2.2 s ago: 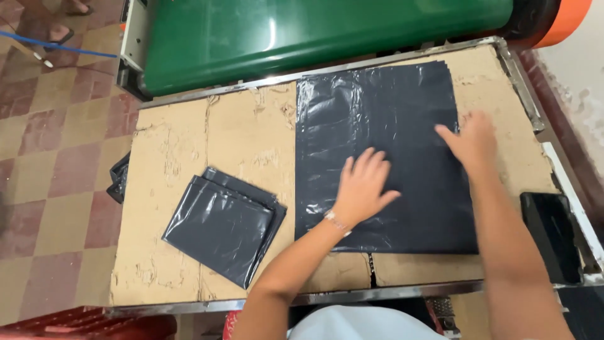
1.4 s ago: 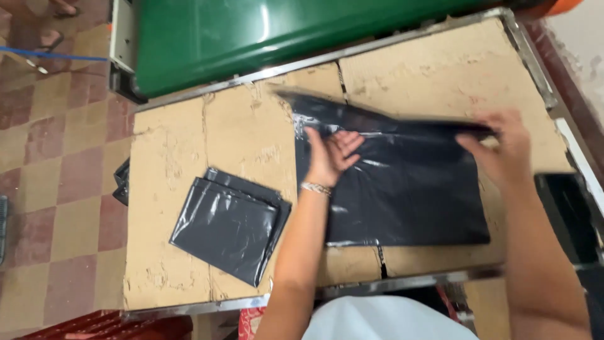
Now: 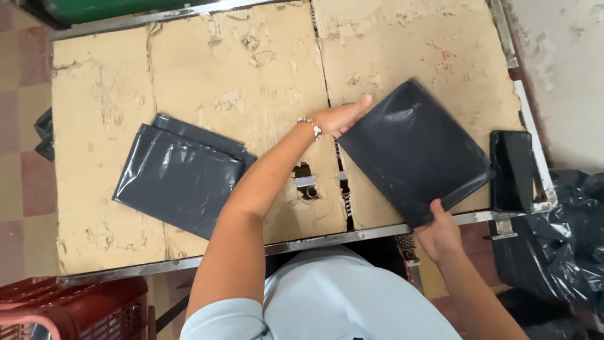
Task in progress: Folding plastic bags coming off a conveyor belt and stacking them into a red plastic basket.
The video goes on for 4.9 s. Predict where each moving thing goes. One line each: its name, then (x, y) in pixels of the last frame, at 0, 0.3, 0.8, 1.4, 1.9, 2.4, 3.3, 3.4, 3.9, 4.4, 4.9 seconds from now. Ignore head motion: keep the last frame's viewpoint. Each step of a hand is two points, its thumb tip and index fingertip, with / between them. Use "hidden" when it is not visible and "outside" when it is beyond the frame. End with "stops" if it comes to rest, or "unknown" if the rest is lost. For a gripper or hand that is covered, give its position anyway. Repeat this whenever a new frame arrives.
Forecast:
black plastic bag bundle: (415, 151) (417, 153) (449, 178) (400, 169) (244, 150) (186, 171) (183, 186) (149, 213) outside outside outside
folded black plastic bags: (181, 177) (181, 177) (181, 177) (191, 173) (153, 191) (163, 192) (180, 193) (145, 222) outside hidden hidden
left hand: (367, 98)/(365, 119) (376, 121)/(360, 114) (395, 178)/(397, 167) (133, 154)/(124, 156) (79, 188)/(123, 174) (121, 158)/(112, 157) (152, 167)/(135, 150) (106, 213)/(84, 202) unknown
right hand: (438, 201)/(424, 192) (442, 183)/(421, 180) (454, 167)/(460, 153) (426, 170)/(437, 156) (265, 167)/(276, 138) (215, 179)/(227, 156) (187, 184)/(174, 146) (168, 194)/(160, 173) outside outside (287, 115)/(293, 97)

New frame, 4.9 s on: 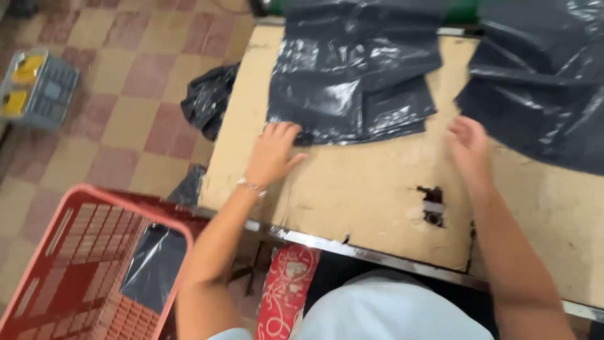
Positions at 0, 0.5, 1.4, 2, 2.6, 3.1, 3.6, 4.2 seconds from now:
black plastic bag bundle: (357, 71) (364, 52) (370, 158) (364, 128) (369, 127) (360, 121) (359, 166) (385, 168)
left hand: (301, 153)/(294, 128) (286, 107)/(266, 108) (248, 242)/(222, 200) (281, 83)/(277, 74) (297, 83)/(278, 60) (337, 115)/(337, 119) (263, 121)/(274, 125) (325, 126)/(322, 122)
right hand: (446, 134)/(457, 119) (415, 77)/(420, 67) (463, 213)/(475, 182) (431, 93)/(437, 103) (400, 58)/(409, 32) (412, 55)/(410, 41) (424, 213)/(412, 195) (428, 117)/(429, 112)

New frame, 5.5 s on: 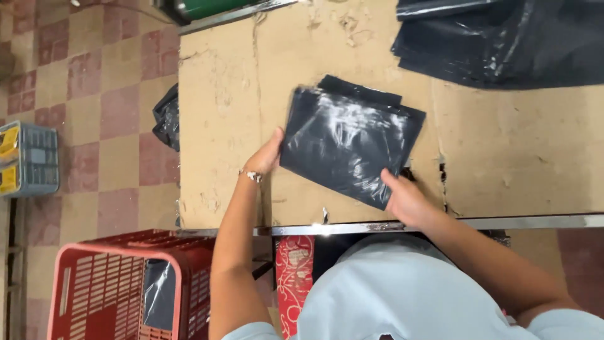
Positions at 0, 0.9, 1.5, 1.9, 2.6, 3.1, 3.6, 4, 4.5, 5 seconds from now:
black plastic bag bundle: (349, 142) (286, 133) stops
black plastic bag bundle: (500, 40) outside (499, 74) (493, 154) (460, 75) (462, 80) (465, 87) (454, 87) (464, 134) (459, 135)
left hand: (284, 128)/(299, 132) (424, 10)/(397, 26) (372, 119)/(361, 115) (369, 202)/(367, 197) (377, 50)/(363, 40) (397, 195)/(407, 166) (511, 140)/(514, 91) (500, 94)/(499, 71) (344, 63)/(386, 73) (432, 79)/(436, 57)
right hand: (379, 172)/(371, 177) outside outside unknown

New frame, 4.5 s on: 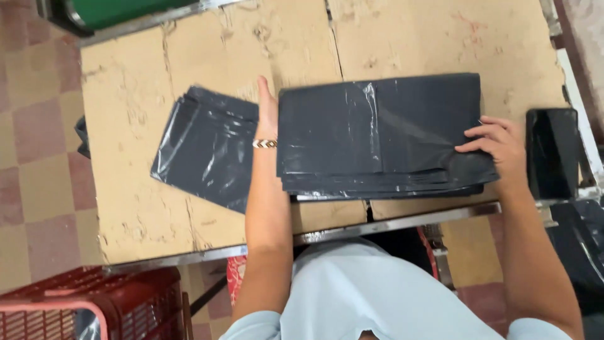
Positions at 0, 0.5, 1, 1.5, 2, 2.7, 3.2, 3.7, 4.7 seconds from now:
black plastic bag bundle: (382, 137) (381, 136) (395, 120) (401, 122) (439, 124) (419, 146) (202, 154) (201, 153) (214, 154)
left hand: (261, 72)/(306, 79) (348, 85)/(350, 63) (326, 90)/(313, 77) (383, 199)/(370, 194) (386, 80)/(377, 96) (324, 159)/(320, 148) (146, 145)/(139, 147) (144, 136)/(142, 143) (183, 133)/(175, 119)
right hand: (473, 141)/(459, 145) (455, 86)/(456, 62) (451, 59)/(456, 47) (376, 200)/(381, 170) (477, 169)/(459, 162) (390, 150)/(391, 135) (244, 159)/(254, 150) (240, 158)/(239, 152) (236, 146)/(222, 106)

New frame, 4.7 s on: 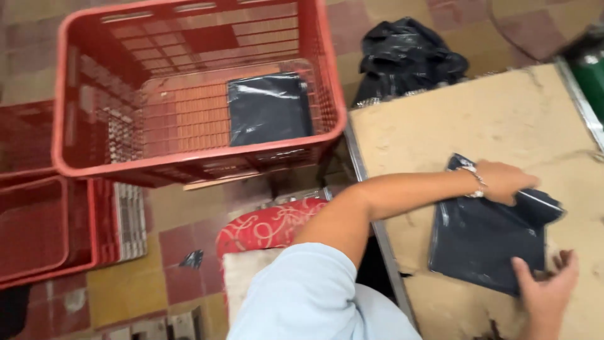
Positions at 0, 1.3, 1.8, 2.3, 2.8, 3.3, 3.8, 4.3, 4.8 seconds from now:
black plastic bag bundle: (491, 231) (254, 82) hidden hidden hidden hidden hidden hidden hidden
black plastic bag bundle: (491, 227) (235, 76) (262, 123) (298, 103) stops
black plastic bag bundle: hidden hidden hidden hidden outside outside outside (590, 268) (599, 286)
left hand: (519, 200)/(531, 189) (276, 23)/(271, 2) (275, 93)/(270, 75) (318, 48)/(314, 30) (579, 215)/(572, 212) outside (603, 183)/(587, 190) (420, 297)/(402, 300) (481, 294)/(495, 256)
right hand: (514, 258)/(567, 250) (272, 113)/(285, 63) (279, 127)/(278, 124) (481, 282)/(475, 271) outside outside outside (520, 339)/(519, 331) (482, 335)/outside

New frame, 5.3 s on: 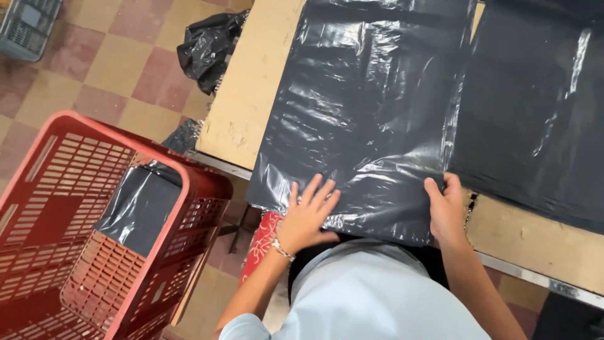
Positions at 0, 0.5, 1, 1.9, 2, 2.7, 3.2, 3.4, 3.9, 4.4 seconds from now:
black plastic bag bundle: (363, 118) (388, 155) (396, 104) (403, 52) (398, 55) (372, 80) (372, 90) (380, 109) (380, 128) (406, 136)
left hand: (335, 241)/(340, 192) (229, 230)/(249, 208) (284, 47)/(289, 30) (278, 155)/(268, 144) (279, 152)/(271, 141) (388, 104)/(383, 83) (265, 54)/(305, 73) (263, 78)/(275, 87) (360, 131)/(361, 100) (282, 173)/(279, 170)
right hand: (432, 179)/(436, 178) (453, 205)/(440, 187) (517, 153)/(509, 130) (454, 169)/(474, 140) (454, 160)/(470, 134) (405, 34)/outside (408, 127)/(411, 134) (410, 168)/(407, 170) (334, 121)/(349, 92) (314, 190)/(321, 151)

